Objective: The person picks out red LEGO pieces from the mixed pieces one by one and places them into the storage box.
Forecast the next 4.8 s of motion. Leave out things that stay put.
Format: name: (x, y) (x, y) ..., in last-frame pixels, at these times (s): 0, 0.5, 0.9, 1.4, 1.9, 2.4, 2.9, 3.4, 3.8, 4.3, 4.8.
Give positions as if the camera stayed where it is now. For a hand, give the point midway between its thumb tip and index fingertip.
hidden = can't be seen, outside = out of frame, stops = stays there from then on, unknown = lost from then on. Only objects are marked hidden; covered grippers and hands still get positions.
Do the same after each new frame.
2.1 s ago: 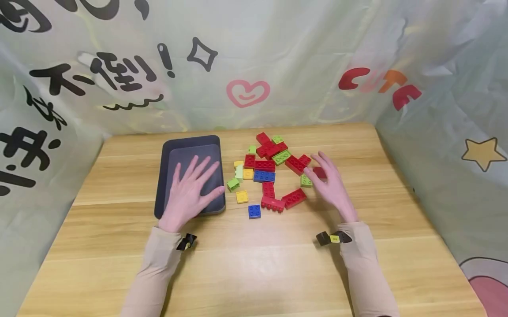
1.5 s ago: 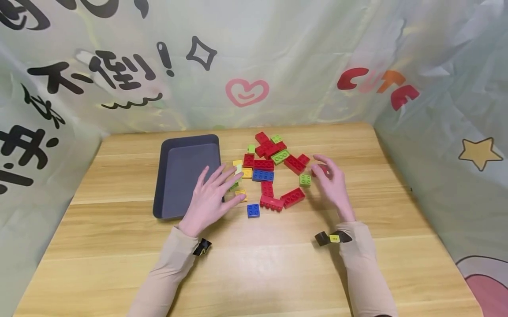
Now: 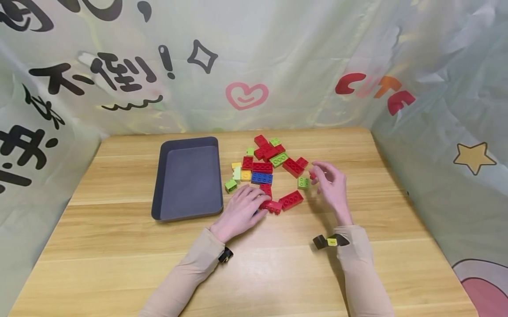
red 2x4 LEGO brick: (271, 206) (271, 206) (271, 206) (271, 207) (272, 206) (265, 196) (239, 179) (217, 166) (203, 162) (191, 174) (178, 179)
left hand: (273, 206) (273, 206) (273, 206) (272, 204) (269, 204) (264, 197) (236, 179) (214, 167) (202, 163) (187, 169) (179, 179)

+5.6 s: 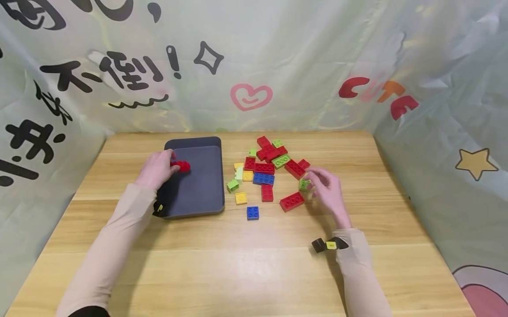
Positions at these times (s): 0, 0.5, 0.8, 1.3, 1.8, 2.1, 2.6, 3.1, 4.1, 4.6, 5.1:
dark gray storage tray: (190, 177) (190, 177) (190, 177) (190, 177) (190, 177) (190, 177) (190, 177) (190, 177) (190, 177) (201, 178) (203, 178)
red 2x4 LEGO brick: (292, 202) (292, 202) (292, 202) (292, 202) (292, 202) (292, 202) (292, 202) (292, 202) (292, 203) (293, 198) (291, 185)
left hand: (179, 164) (177, 163) (177, 165) (177, 168) (176, 161) (178, 164) (182, 163) (180, 163) (165, 178) (175, 180) (176, 179)
right hand: (312, 173) (312, 174) (311, 174) (311, 174) (312, 174) (312, 174) (307, 182) (300, 194) (296, 206) (296, 200) (292, 189)

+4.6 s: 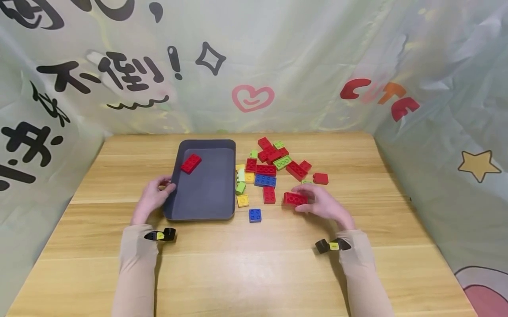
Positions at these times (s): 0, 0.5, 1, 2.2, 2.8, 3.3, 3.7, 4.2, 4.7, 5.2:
red 2x4 LEGO brick: (295, 200) (293, 186) (283, 157) (226, 147) (217, 156) (217, 157) (216, 158) (216, 158) (221, 159) (221, 159)
right hand: (298, 202) (294, 191) (277, 163) (229, 147) (226, 156) (225, 158) (224, 160) (225, 161) (218, 158) (220, 153)

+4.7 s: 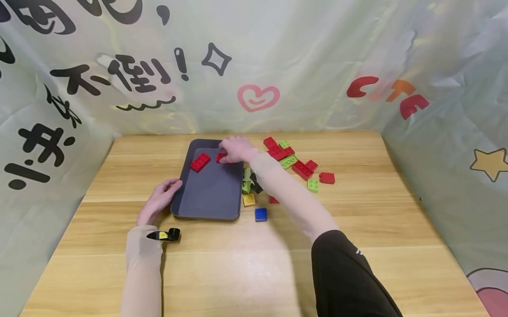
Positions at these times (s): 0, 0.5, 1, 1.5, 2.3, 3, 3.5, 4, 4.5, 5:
left hand: (183, 181) (184, 181) (183, 180) (184, 179) (247, 184) (286, 202) (287, 203) (285, 205) (283, 198) (283, 196)
right hand: (224, 157) (226, 153) (270, 159) (302, 165) (324, 166) (333, 171) stops

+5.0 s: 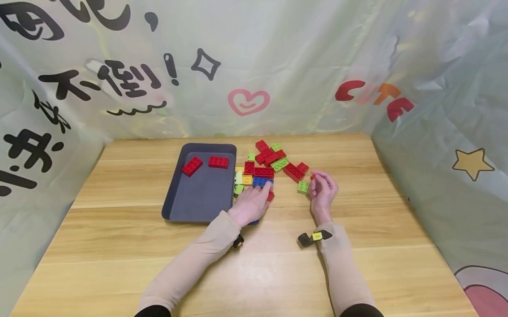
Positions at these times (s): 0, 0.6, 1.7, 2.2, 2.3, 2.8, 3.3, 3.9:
red 2x4 LEGO brick: (269, 195) (266, 191) (234, 162) (197, 144) (194, 146) (196, 176) stops
left hand: (274, 198) (269, 190) (239, 166) (202, 148) (199, 150) (196, 183) (194, 183) (192, 177)

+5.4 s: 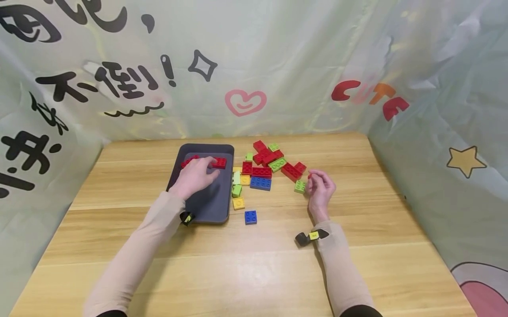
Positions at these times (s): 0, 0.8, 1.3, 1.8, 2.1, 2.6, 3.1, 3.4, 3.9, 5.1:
red 2x4 LEGO brick: (291, 172) (291, 172) (291, 172) (288, 169) (288, 169) (288, 169) (289, 167) (289, 163) (276, 160) (216, 169)
left hand: (221, 168) (201, 171) (196, 168) (193, 167) (194, 167) (195, 167) (195, 167) (194, 167) (191, 167) (185, 166)
right hand: (315, 173) (301, 166) (292, 167) (292, 169) (292, 172) (291, 172) (292, 170) (291, 166) (277, 159) (220, 169)

